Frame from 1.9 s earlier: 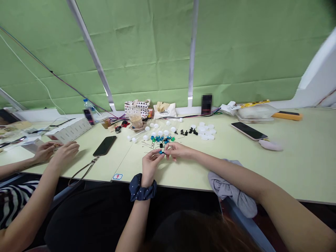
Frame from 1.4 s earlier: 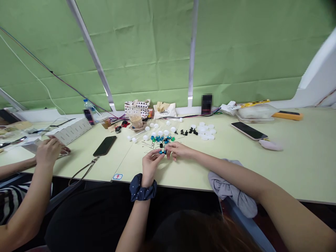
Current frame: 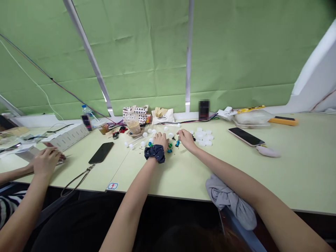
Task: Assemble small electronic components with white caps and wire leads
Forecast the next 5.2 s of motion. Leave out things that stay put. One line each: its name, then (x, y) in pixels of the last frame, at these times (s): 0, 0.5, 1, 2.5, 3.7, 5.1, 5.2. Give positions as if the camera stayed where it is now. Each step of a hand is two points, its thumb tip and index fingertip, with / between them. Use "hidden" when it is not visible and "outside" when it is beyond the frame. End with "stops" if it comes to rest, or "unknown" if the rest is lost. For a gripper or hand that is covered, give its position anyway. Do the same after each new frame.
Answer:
blue component with wire leads: (177, 143) (180, 137) (182, 131) (173, 136) (169, 143) stops
clear tube with white end caps: hidden (164, 134) (168, 139) (168, 139) stops
left hand: (169, 138)/(166, 136) (165, 137)/(162, 136) (164, 147)/(163, 144) (163, 146)/(165, 142) (165, 150)/(167, 149) (162, 147)/(162, 147) (162, 147)/(162, 147)
right hand: (179, 131)/(177, 135) (186, 125)/(182, 129) (191, 122)/(186, 125) (186, 122)/(181, 127) (190, 120)/(182, 126) (183, 122)/(187, 124) (179, 124)/(182, 124)

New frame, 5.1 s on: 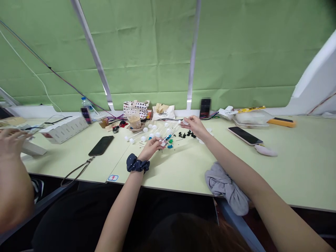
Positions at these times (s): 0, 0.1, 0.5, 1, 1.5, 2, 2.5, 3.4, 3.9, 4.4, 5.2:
blue component with wire leads: (168, 139) (168, 139) (168, 138) (169, 139) (169, 141) (168, 142) (169, 141) (181, 129) (185, 124) stops
clear tube with white end caps: (172, 134) (171, 134) (171, 134) (172, 135) (172, 138) (171, 139) (171, 140) (183, 128) (187, 123) stops
left hand: (163, 141)/(163, 142) (163, 142)/(163, 142) (163, 142)/(163, 141) (165, 143)/(166, 138) (167, 145)/(169, 140) (166, 145)/(167, 141) (167, 146)/(169, 142) (163, 150)/(163, 144) (162, 148)/(163, 147) stops
right hand: (184, 118)/(189, 120) (181, 120)/(183, 120) (176, 129)/(178, 127) (175, 130)/(179, 131) (177, 130)/(181, 133) (172, 138)/(177, 136) (175, 134)/(180, 136) unknown

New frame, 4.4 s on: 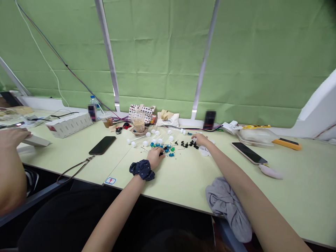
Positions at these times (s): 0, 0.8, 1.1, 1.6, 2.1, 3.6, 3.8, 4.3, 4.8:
left hand: (164, 155)/(164, 152) (162, 155)/(163, 152) (164, 154)/(164, 151) (160, 153)/(157, 150) (159, 152)/(159, 151) (152, 141)/(152, 142) (154, 143)/(154, 142) (158, 144)/(160, 146) (159, 145)/(161, 146)

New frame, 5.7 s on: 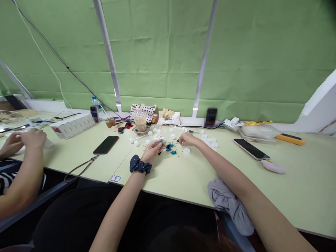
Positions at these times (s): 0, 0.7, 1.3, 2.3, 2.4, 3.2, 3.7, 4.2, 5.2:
small black plastic piece: hidden (184, 139) (180, 152) (178, 153) (178, 153) (178, 153) (178, 153) (179, 153) (166, 145)
left hand: (163, 144)/(164, 141) (163, 144)/(164, 141) (163, 144)/(164, 141) (163, 145)/(164, 141) (163, 145)/(164, 141) (163, 145)/(165, 142) (163, 145)/(165, 141) (163, 146)/(165, 141) (167, 150)/(168, 146)
right hand: (182, 145)/(181, 144) (182, 138)/(182, 139) (182, 155)/(180, 155) (182, 157)/(178, 157) (182, 157)/(178, 158) (182, 155)/(178, 157) (182, 155)/(179, 157) (183, 155)/(180, 157) (168, 144)/(165, 146)

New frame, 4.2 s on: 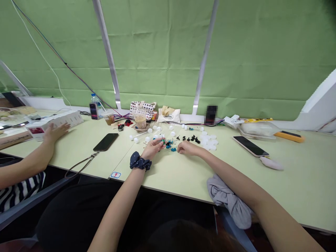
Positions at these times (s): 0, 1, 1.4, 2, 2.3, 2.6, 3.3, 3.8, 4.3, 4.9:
small black plastic piece: (178, 150) (166, 142) (167, 141) hidden hidden hidden hidden hidden hidden hidden
right hand: (183, 152)/(179, 154) (168, 142)/(165, 143) (169, 141)/(167, 142) stops

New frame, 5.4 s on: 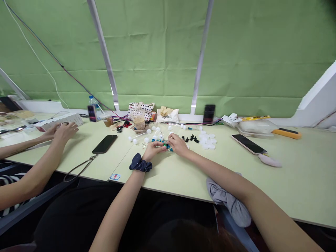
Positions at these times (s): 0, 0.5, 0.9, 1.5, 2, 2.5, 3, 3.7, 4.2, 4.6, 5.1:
small black plastic piece: hidden hidden hidden hidden hidden hidden hidden hidden (186, 137) (186, 139) (169, 141)
left hand: (166, 148)/(166, 145) (166, 149)/(166, 146) (166, 147)/(166, 144) (165, 148)/(165, 145) (166, 147)/(165, 145) (167, 149)/(166, 145) (166, 148)/(166, 144) (161, 141)/(161, 138) stops
right hand: (168, 142)/(168, 144) (168, 142)/(170, 146) (168, 144)/(167, 143) (167, 142)/(167, 144) (170, 143)/(167, 143) (169, 144)/(170, 144) (171, 146)/(169, 147) (184, 149)/(184, 150) (187, 138)/(185, 137) (187, 141)/(187, 141) (168, 144)/(173, 141)

